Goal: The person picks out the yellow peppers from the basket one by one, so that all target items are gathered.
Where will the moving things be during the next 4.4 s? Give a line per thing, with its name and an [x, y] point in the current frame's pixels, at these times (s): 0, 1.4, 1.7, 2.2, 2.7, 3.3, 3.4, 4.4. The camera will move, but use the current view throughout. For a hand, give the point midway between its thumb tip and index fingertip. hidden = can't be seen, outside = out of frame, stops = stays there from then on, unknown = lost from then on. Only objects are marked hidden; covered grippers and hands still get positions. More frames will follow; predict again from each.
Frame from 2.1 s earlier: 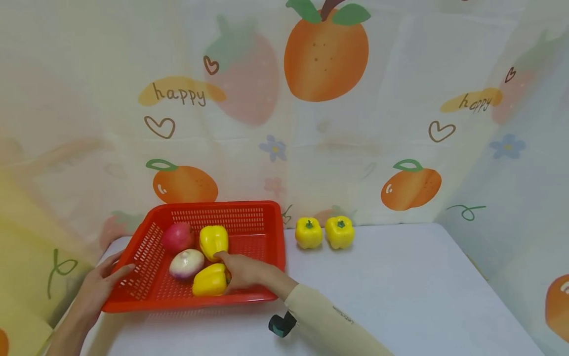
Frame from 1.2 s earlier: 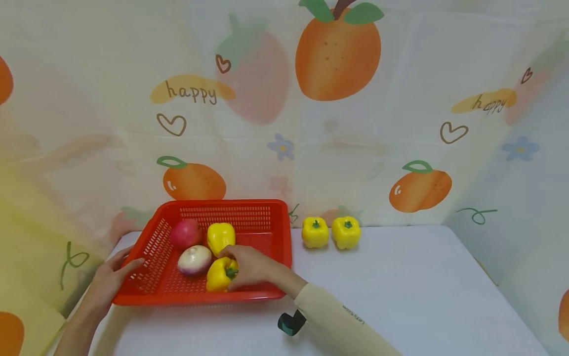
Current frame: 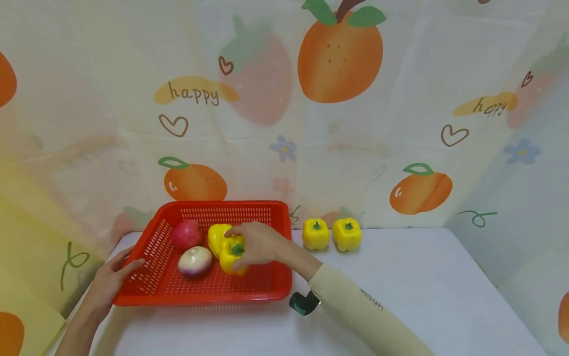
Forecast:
yellow bell pepper: [233, 255] [283, 228] [302, 226] [331, 220] [347, 218] [374, 216] [379, 215] [382, 229]
right hand: [224, 253] [273, 227] [292, 225] [322, 218] [338, 214] [366, 214] [371, 213] [372, 226]

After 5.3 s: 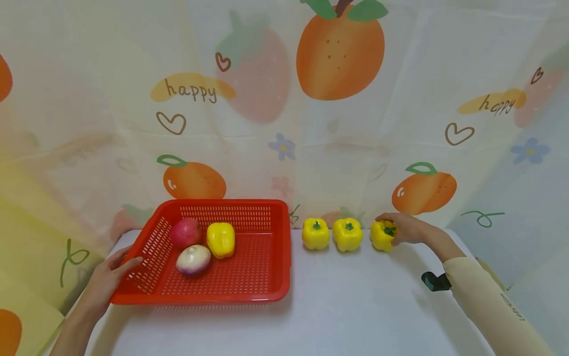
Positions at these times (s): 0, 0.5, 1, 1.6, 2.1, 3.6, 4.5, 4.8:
right hand: [376, 232] [376, 222] [377, 215] [355, 208] [319, 205] [246, 216] [223, 220] [218, 226]

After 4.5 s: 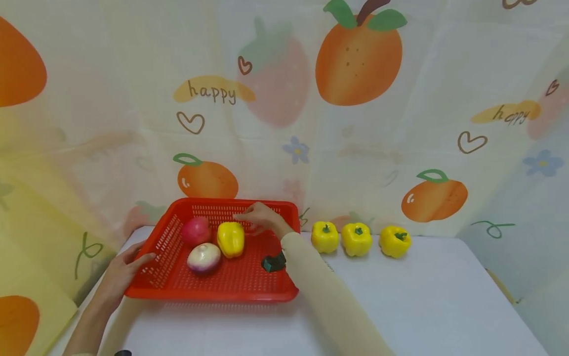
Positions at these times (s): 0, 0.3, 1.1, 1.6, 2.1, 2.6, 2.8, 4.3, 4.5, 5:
yellow bell pepper: [230, 239] [230, 239] [230, 240] [237, 235] [240, 233] [243, 230] [243, 229] [260, 222] [269, 220] [293, 217]
right hand: [234, 219] [229, 226] [224, 231] [232, 233] [234, 227] [236, 224] [236, 222] [252, 216] [261, 215] [284, 213]

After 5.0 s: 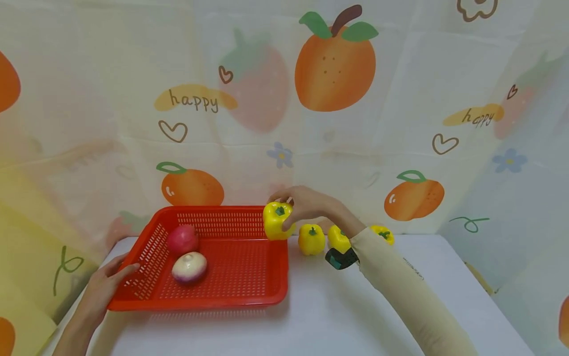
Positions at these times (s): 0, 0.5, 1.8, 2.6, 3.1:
yellow bell pepper: [278, 221] [302, 219] [362, 218] [398, 221] hidden
right hand: [270, 217] [294, 215] [354, 214] [390, 217] unknown

